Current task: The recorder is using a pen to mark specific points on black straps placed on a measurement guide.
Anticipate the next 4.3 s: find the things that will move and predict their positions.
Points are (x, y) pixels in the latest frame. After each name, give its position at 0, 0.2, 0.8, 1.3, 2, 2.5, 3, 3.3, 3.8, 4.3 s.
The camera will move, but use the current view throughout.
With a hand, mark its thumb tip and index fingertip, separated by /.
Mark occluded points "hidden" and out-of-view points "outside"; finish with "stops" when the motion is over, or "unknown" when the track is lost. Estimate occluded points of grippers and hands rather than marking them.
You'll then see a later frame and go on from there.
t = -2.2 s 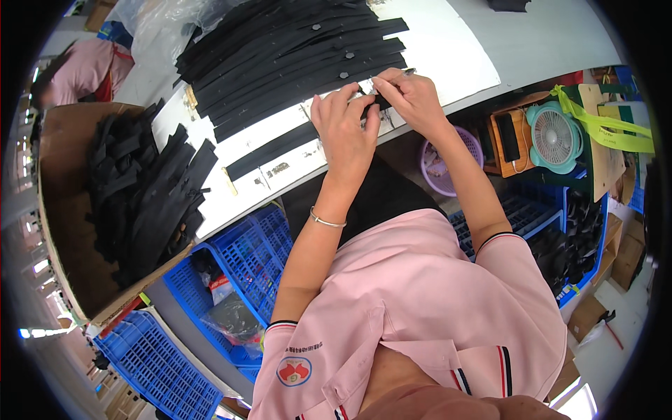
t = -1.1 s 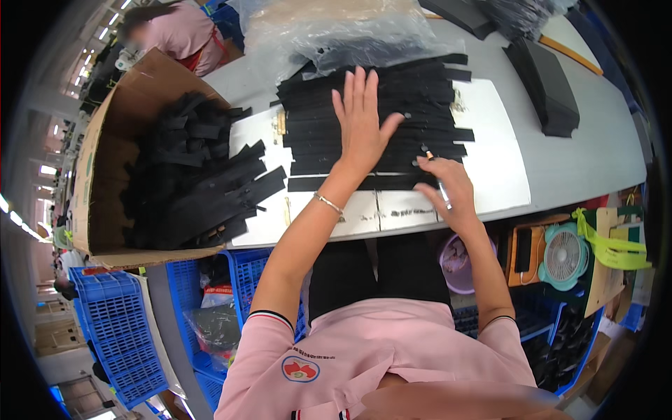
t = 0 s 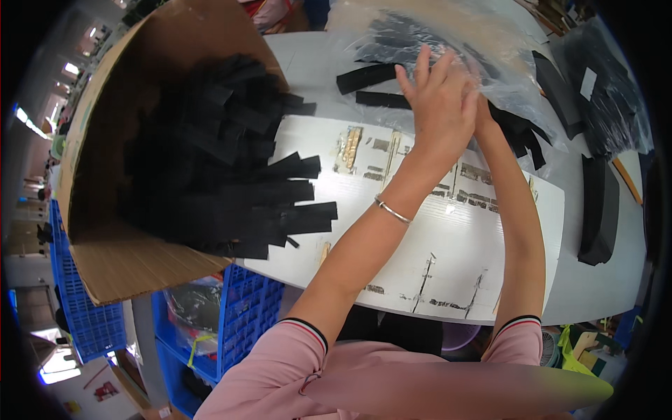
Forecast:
marking pen: hidden hidden hidden (378, 259) (460, 311) (489, 318) (430, 280) (402, 259) (398, 262) (392, 266)
bunch of black zipper straps: (462, 110) (443, 115) (462, 149) (462, 149) hidden hidden hidden hidden hidden hidden
black zipper strap: hidden hidden hidden (325, 243) (405, 268) (417, 266) (416, 273) stops
clear plastic bag: (436, 50) (432, 56) (451, 141) stops
left hand: (476, 96)/(469, 81) (480, 93)/(469, 71) (359, 247)/(364, 234) (290, 255)/(289, 240) (371, 284)/(376, 259) (363, 289)/(351, 256) stops
right hand: (437, 91)/(431, 63) (443, 142)/(437, 115) (342, 246)/(333, 232) (365, 250)/(357, 236) (456, 296)/(471, 286) (490, 301)/(497, 292) (414, 271)/(408, 262) (374, 252)/(376, 251) (370, 259)/(373, 260) (373, 266)/(375, 268)

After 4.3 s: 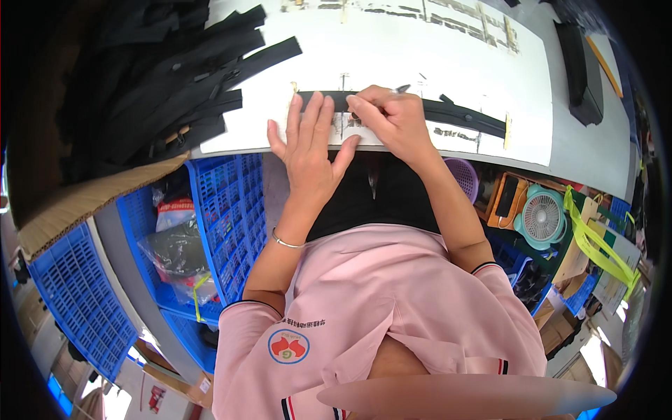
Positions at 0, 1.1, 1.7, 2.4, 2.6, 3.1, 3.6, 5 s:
marking pen: (380, 99) (449, 107) (513, 130) (495, 123) (499, 126) (504, 132) (486, 110) (490, 161)
black zipper strap: (410, 107) (410, 107) (410, 107) (410, 107) (410, 107) (414, 107) (412, 48) (445, 37)
black zipper strap: hidden hidden hidden hidden hidden hidden (203, 86) (407, 108)
left hand: (354, 140)/(330, 103) (408, 150)/(401, 114) (399, 149)/(397, 115) (461, 125)/(467, 119) (460, 126)/(466, 120) (461, 125)/(467, 112) (273, 70)/(264, 55) (345, 139)/(329, 105)
right hand: (358, 102)/(359, 107) (428, 97)/(425, 107) (492, 111)/(481, 114) (481, 109)/(475, 113) (483, 110)/(477, 114) (489, 120)/(480, 123) (465, 91)/(478, 83) (489, 141)/(498, 131)

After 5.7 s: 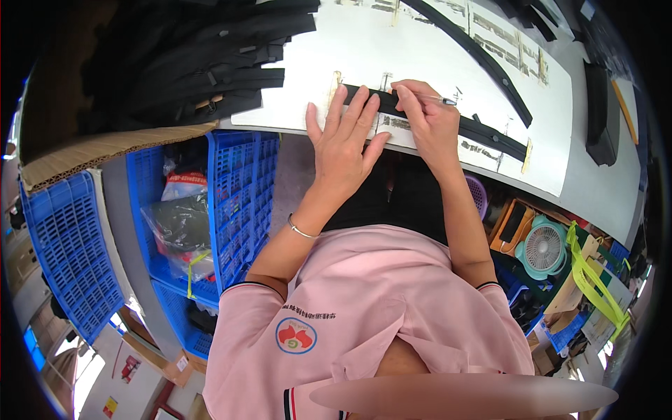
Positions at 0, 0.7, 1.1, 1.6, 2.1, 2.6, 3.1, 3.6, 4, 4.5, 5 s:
marking pen: (425, 98) (415, 106) (410, 109) (480, 124) (473, 123) (472, 129) (531, 149) (518, 144) (517, 149) (533, 162) (527, 157)
black zipper strap: (445, 120) (445, 120) (445, 120) (445, 120) (445, 120) (445, 120) (445, 120) (445, 120) (445, 120) (441, 116) (454, 67)
left hand: (383, 137)/(374, 101) (381, 136)/(372, 99) (379, 137)/(369, 100) (375, 137)/(365, 100) (433, 135)/(438, 118) (432, 127)/(437, 119) (428, 127)/(433, 120) (485, 145)/(491, 138) (484, 144)/(490, 138) (477, 156)/(486, 133) (401, 55)/(392, 21)
right hand: (400, 91)/(396, 89) (391, 103)/(388, 106) (392, 109)/(388, 108) (462, 112)/(456, 114) (458, 111)/(454, 114) (455, 120)/(453, 131) (516, 133)/(504, 133) (508, 132)/(501, 134) (505, 138)/(499, 141) (524, 147)/(512, 146) (518, 133)/(519, 115)

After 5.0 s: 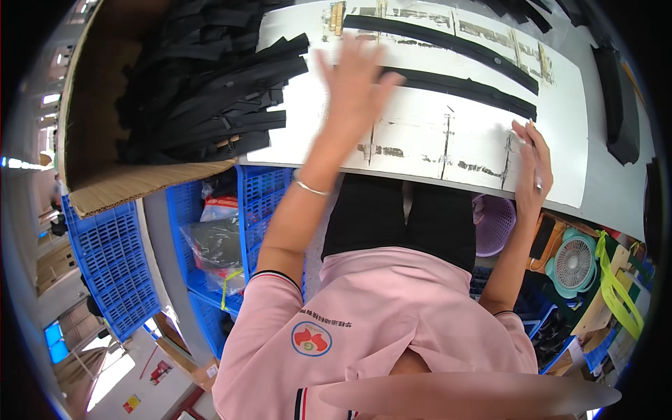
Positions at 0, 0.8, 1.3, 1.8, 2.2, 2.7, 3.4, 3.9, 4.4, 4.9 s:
marking pen: (536, 168) (511, 123) (465, 169) (514, 184) (529, 171) (524, 196) (527, 191) (414, 124) (413, 128) (404, 134)
black zipper strap: (446, 84) (455, 51) (466, 58) stops
black zipper strap: hidden (256, 83) (370, 111) (414, 122) (428, 137) (440, 141) stops
left hand: (393, 81)/(378, 49) (311, 74)/(310, 69) (442, 147)/(449, 134) (415, 137)/(413, 114) (429, 134)/(429, 128) (421, 154)/(426, 133) (384, 166)/(368, 129) stops
right hand: (524, 144)/(523, 124) (497, 108)/(509, 87) (456, 160)/(466, 136) (502, 165)/(508, 151) (514, 159)/(524, 145) (516, 180)/(526, 166) (517, 170)/(526, 153) (389, 120)/(387, 116) (389, 124)/(387, 121) (385, 136)/(384, 138)

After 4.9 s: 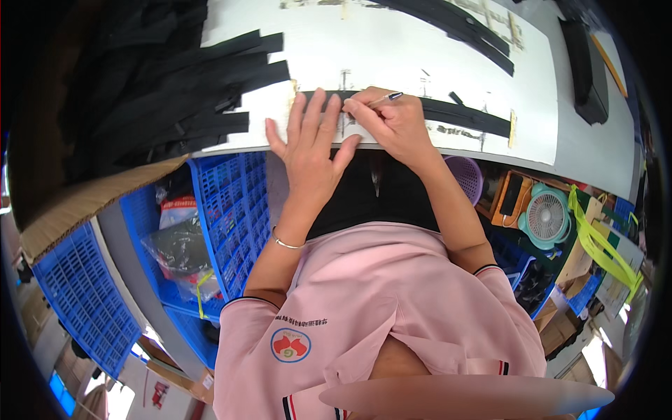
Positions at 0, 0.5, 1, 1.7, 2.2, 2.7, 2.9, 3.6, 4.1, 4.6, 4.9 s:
marking pen: (376, 102) (457, 104) (452, 104) (482, 123) (506, 119) (501, 120) (498, 125) (511, 124) (493, 63) (489, 70) (489, 73)
black zipper strap: (412, 107) (412, 107) (412, 107) (412, 107) (412, 107) (412, 107) (412, 107) (413, 105) (427, 24) (428, 14) (414, 6)
left hand: (354, 139)/(336, 102) (358, 140)/(339, 102) (407, 148)/(402, 112) (397, 146)/(398, 114) (445, 136)/(452, 117) (464, 124)/(468, 118) (465, 124)/(469, 119) (319, 271)/(367, 230) (234, 382)/(252, 354) (267, 107)/(263, 88) (252, 85)/(248, 72)
right hand: (355, 105)/(353, 108) (438, 93)/(429, 97) (431, 94)/(428, 100) (465, 112)/(452, 118) (492, 107)/(481, 111) (486, 108)/(480, 113) (484, 115)/(477, 118) (488, 111)/(492, 94) (466, 58)/(487, 43) (473, 56)/(486, 39) (476, 60)/(487, 43)

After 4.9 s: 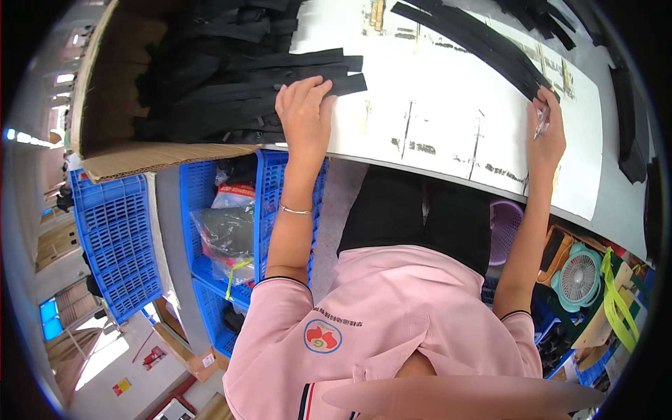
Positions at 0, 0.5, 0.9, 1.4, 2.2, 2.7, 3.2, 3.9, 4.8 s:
marking pen: (541, 120) (522, 161) (525, 195) (534, 205) (448, 123) (445, 126) (435, 133) (507, 144) (499, 150)
black zipper strap: (478, 48) (495, 63) stops
black zipper strap: (278, 94) (397, 130) (454, 137) (468, 147) stops
left hand: (331, 96)/(329, 84) (463, 130)/(464, 123) (474, 159)/(481, 141) (402, 158)/(391, 122) (407, 158)/(395, 120) (406, 157)/(402, 124) (404, 157)/(399, 126) (418, 160)/(411, 125) (457, 169)/(462, 142)
right hand: (531, 106)/(541, 90) (512, 141)/(516, 125) (519, 183)/(530, 167) (532, 189)/(541, 174) (424, 118)/(420, 114) (420, 122)/(420, 119) (417, 133)/(416, 133) (488, 133)/(484, 137) (479, 142)/(477, 146)

